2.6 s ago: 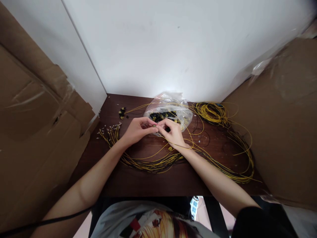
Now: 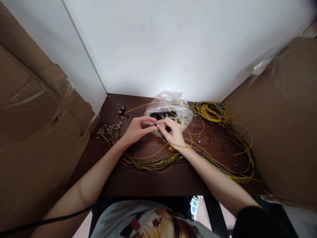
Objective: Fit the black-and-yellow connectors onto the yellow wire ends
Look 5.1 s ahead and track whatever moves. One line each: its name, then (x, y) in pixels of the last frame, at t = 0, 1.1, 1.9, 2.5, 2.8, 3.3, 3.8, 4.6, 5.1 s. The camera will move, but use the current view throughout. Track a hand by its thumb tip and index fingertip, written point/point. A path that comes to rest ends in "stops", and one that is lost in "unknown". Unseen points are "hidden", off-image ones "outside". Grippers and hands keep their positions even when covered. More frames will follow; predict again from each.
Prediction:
single yellow wire: (190, 134) (189, 134) (185, 140) (185, 141) (184, 141) (184, 141) (184, 141) (179, 88) (218, 67)
left hand: (158, 128)/(158, 122) (157, 127)/(158, 122) (154, 123)/(156, 117) (155, 123)/(157, 119) (156, 126)/(157, 118) (156, 125)/(157, 119) (155, 124)/(157, 121) (133, 109)/(133, 109) (123, 106)/(123, 107)
right hand: (158, 126)/(155, 125) (160, 124)/(157, 123) (160, 124)/(157, 124) (157, 127)/(156, 128) (158, 125)/(157, 127) (158, 125)/(157, 126) (157, 126)/(156, 127) (218, 72)/(206, 71) outside

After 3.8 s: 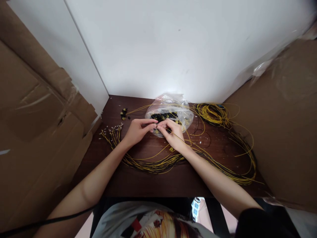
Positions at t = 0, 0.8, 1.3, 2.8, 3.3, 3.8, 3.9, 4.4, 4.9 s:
single yellow wire: (185, 141) (180, 89) (218, 69) hidden hidden hidden hidden hidden hidden
few yellow wires with connectors: (143, 108) (143, 108) (143, 108) (132, 112) (136, 109) (142, 108) (147, 106) (169, 100) (158, 107)
left hand: (156, 125)/(158, 122) (134, 110)/(134, 110) (124, 108)/(124, 108) (127, 113)/(126, 112) (135, 112)/(135, 108) (134, 112)/(136, 117) (134, 112)/(136, 117) (131, 110)/(134, 115) (127, 108)/(131, 111)
right hand: (159, 127)/(158, 128) (219, 74)/(207, 73) outside (136, 114)/(141, 112) (139, 109)/(139, 111) (148, 106)/(149, 111) (161, 101)/(163, 107) (253, 81)/(245, 86) (216, 110)/(215, 113)

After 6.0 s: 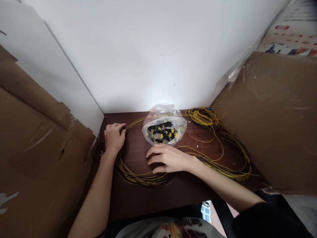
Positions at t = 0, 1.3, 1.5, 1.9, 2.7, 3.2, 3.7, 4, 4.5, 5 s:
single yellow wire: (146, 174) (146, 174) (146, 174) (146, 174) (146, 174) (146, 174) (156, 162) (160, 160) (164, 158) (163, 144)
left hand: (125, 129)/(126, 125) (112, 137)/(119, 136) (119, 138)/(122, 137) (123, 139)/(124, 139) (126, 136)/(127, 136) (131, 134)/(133, 134) (134, 134)/(135, 134) (141, 137)/(142, 138) (141, 138)/(143, 139) (146, 140)/(146, 144)
right hand: (153, 173)/(150, 166) (151, 166)/(154, 165) (152, 169)/(154, 166) (153, 167)/(154, 166) (153, 167)/(157, 166) (160, 161)/(159, 161) (158, 161)/(161, 160) (162, 156)/(161, 158) (167, 154)/(169, 158) (166, 143)/(166, 145)

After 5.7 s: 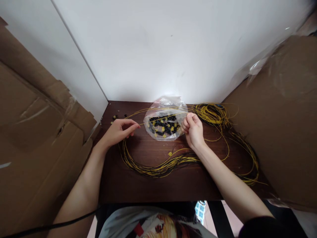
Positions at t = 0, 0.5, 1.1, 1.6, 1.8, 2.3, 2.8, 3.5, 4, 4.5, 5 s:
single yellow wire: (166, 117) (167, 122) (166, 118) (160, 138) (158, 151) (158, 160) (162, 159) (163, 159) stops
left hand: (139, 126)/(140, 129) (136, 131)/(135, 137) (138, 130)/(138, 133) (144, 135)/(143, 139) (145, 138)/(145, 140) (150, 141)/(151, 141) (146, 130)/(150, 128) (140, 132)/(139, 129) (139, 130)/(139, 129) (138, 132)/(137, 129) (139, 131)/(139, 127)
right hand: (189, 111)/(190, 119) (189, 112)/(190, 115) (185, 115)/(178, 115) (166, 133)/(165, 120) (159, 143)/(156, 131) (150, 148)/(152, 145) (156, 142)/(154, 143) (157, 140)/(157, 142) (156, 140)/(156, 144) stops

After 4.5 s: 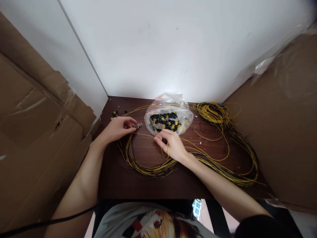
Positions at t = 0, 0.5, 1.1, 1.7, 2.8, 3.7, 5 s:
left hand: (138, 129)/(137, 126) (140, 128)/(139, 124) (136, 136)/(141, 122) (136, 133)/(139, 121) (137, 130)/(138, 124) (135, 131)/(137, 125) (138, 130)/(139, 126)

